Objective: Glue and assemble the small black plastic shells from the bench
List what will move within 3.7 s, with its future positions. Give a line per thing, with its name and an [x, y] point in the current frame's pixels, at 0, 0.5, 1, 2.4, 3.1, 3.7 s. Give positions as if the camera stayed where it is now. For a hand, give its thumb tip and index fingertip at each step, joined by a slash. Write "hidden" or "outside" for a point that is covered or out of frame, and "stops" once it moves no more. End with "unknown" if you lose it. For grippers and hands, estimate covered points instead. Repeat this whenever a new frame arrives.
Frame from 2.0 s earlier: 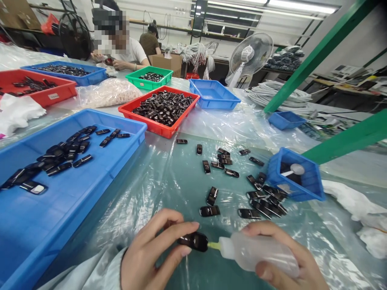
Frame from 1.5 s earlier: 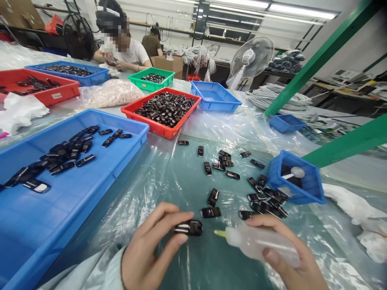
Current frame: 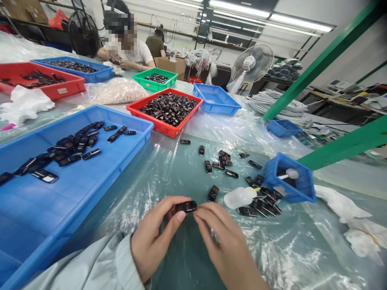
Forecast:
translucent glue bottle with yellow nozzle: [240, 197] [240, 197] [240, 197] [234, 198] stops
small black plastic shell: [186, 207] [192, 218] [195, 227] hidden hidden hidden
small black plastic shell: [210, 206] [210, 206] [210, 206] [212, 208] [204, 219] [177, 223]
left hand: [184, 210]/[191, 201] [186, 221]/[198, 211] [185, 227]/[203, 217] [211, 208]/[207, 203] [204, 207]/[200, 206] [190, 210]/[182, 236]
right hand: [199, 217]/[188, 215] [211, 214]/[207, 218] [210, 225]/[206, 220] [242, 202]/[244, 195] [235, 206]/[237, 195] [233, 207]/[233, 197]

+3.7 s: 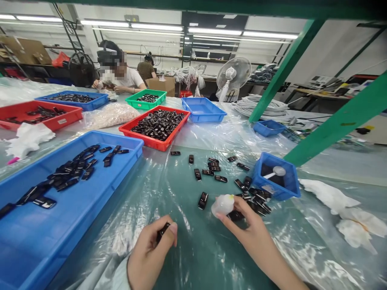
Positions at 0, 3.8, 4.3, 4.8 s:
translucent glue bottle with yellow nozzle: [223, 205] hidden hidden [235, 222]
small black plastic shell: [163, 232] [178, 228] [179, 232] [167, 210]
left hand: [175, 218]/[170, 245] [177, 232]/[185, 221] [177, 233]/[186, 225] [165, 213]/[171, 205]

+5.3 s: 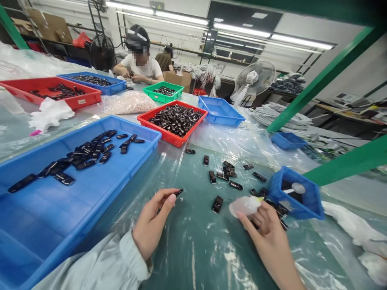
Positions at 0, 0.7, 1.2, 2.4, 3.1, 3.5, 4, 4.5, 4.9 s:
translucent glue bottle with yellow nozzle: [245, 206] [245, 206] [245, 206] [245, 206] [248, 209] [249, 209] [250, 210] [247, 212] [263, 233]
small black plastic shell: [177, 193] [177, 192] [185, 211] hidden hidden hidden hidden hidden hidden
small black plastic shell: [217, 204] [217, 204] [217, 204] [217, 204] [222, 214] [222, 209] [217, 208] [212, 207] [208, 205]
left hand: [176, 192]/[179, 191] [173, 194]/[179, 192] [182, 213]/[190, 206] [120, 180]/[119, 161] [219, 213]/[220, 207] [212, 209]/[221, 202] [211, 237]/[205, 236] [183, 189]/[183, 193] [209, 203]/[205, 201]
right hand: [243, 210]/[253, 199] [181, 199]/[180, 204] [205, 207]/[203, 217] [294, 218]/[293, 210] [239, 209]/[240, 199] [241, 209]/[243, 200] [242, 210]/[245, 202] [241, 211]/[243, 201] [256, 230]/[247, 210]

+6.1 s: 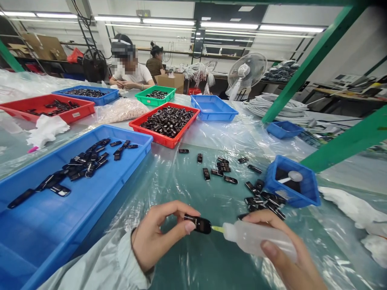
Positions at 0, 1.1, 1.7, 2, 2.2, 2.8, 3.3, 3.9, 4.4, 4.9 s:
translucent glue bottle with yellow nozzle: [259, 239] hidden [256, 236] [255, 237] [255, 239] [252, 236] [253, 229] [226, 196] stops
small black plastic shell: [198, 224] [198, 230] [198, 221] [198, 223] [198, 227] [197, 227] [187, 210] [178, 196] [182, 202] [191, 215]
left hand: [192, 219]/[198, 217] [192, 223]/[197, 221] [189, 220]/[203, 211] [188, 221]/[199, 212] [188, 223]/[200, 216] [187, 225]/[198, 217] [180, 212]/[186, 203] [172, 198]/[174, 191] [174, 203]/[177, 197] [182, 213]/[188, 208]

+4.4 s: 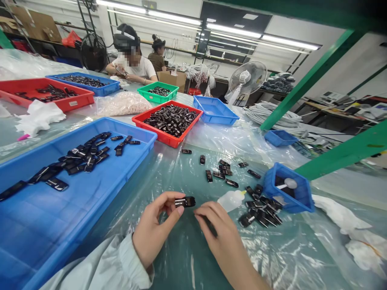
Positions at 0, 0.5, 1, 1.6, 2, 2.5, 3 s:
small black plastic shell: [185, 202] [194, 216] [197, 225] [136, 196] [89, 174] stops
small black plastic shell: [186, 151] [186, 151] [186, 151] [186, 151] [186, 151] [195, 172] [169, 202]
left hand: [182, 204]/[183, 197] [191, 215]/[195, 209] [194, 221]/[198, 216] [114, 183]/[107, 159] [190, 165]/[189, 159] [196, 174]/[197, 170] [168, 202]/[168, 202]
right hand: [199, 213]/[192, 217] [209, 214]/[208, 222] [213, 223]/[211, 221] [278, 206]/[275, 202] [231, 206]/[233, 190] [232, 209]/[230, 196] [233, 212]/[231, 198]

